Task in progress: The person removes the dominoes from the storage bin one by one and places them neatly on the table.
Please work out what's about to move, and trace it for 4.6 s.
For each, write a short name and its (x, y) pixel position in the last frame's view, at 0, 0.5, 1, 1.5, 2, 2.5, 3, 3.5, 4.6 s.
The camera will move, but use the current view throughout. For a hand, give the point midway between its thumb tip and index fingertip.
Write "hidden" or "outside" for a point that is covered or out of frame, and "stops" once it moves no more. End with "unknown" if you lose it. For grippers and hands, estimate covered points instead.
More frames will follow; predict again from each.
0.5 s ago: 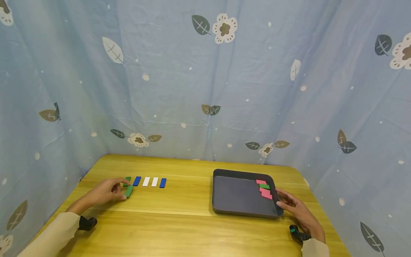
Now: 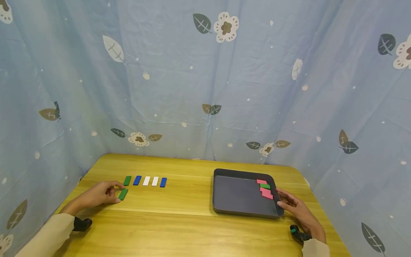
left hand: (121, 195) (121, 194) (138, 181) (172, 169) (197, 167) (218, 169) (237, 172) (250, 175) (259, 187)

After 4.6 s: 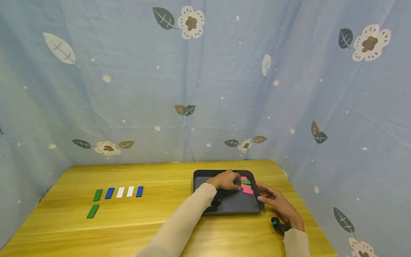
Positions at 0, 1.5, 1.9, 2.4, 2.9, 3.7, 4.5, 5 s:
pink domino: (246, 187) (246, 191) (244, 187) (236, 181) (229, 180) (206, 177) (174, 180) (156, 184)
left hand: (240, 185) (244, 193) (242, 188) (235, 184) (227, 182) (204, 179) (172, 182) (153, 186)

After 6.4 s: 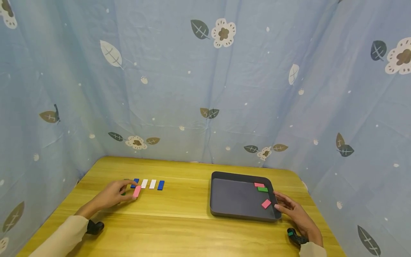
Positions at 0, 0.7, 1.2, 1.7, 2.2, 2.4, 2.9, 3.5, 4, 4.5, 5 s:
left hand: (135, 191) (130, 195) (129, 195) (151, 179) (178, 172) (186, 170) (208, 172) (235, 179) (253, 188) (261, 197) (261, 199)

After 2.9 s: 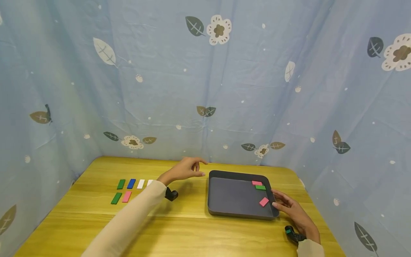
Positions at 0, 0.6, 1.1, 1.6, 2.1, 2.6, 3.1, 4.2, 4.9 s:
pink domino: (264, 201) (264, 201) (264, 201) (264, 201) (264, 201) (263, 202) (263, 202) (252, 187) (231, 178)
left hand: (205, 171) (232, 177) (250, 187) (259, 195) (258, 197) (263, 201) (262, 203) (250, 189) (230, 180)

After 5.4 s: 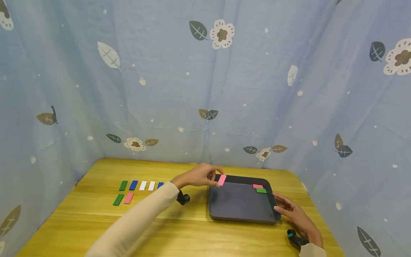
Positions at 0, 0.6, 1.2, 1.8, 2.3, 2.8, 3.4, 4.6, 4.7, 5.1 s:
pink domino: (222, 180) (204, 181) (184, 185) (167, 188) (156, 191) (144, 195) (139, 199) stops
left hand: (220, 181) (202, 182) (182, 186) (166, 189) (154, 192) (142, 196) (138, 199) (158, 187) (163, 186) (176, 181)

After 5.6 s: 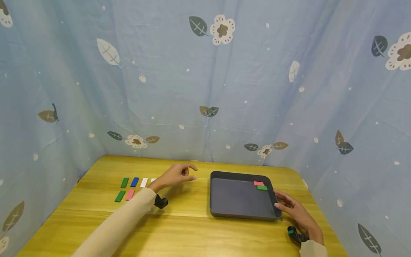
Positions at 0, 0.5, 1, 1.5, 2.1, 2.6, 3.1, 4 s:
pink domino: (259, 183) (259, 183) (259, 183) (259, 183) (259, 183) (259, 183) (261, 186) (261, 192)
green domino: (262, 188) (262, 188) (262, 188) (262, 188) (262, 188) (262, 188) (263, 190) (265, 197)
left hand: (195, 175) (213, 173) (228, 172) (242, 175) (250, 180) (255, 184) (256, 189) (260, 193)

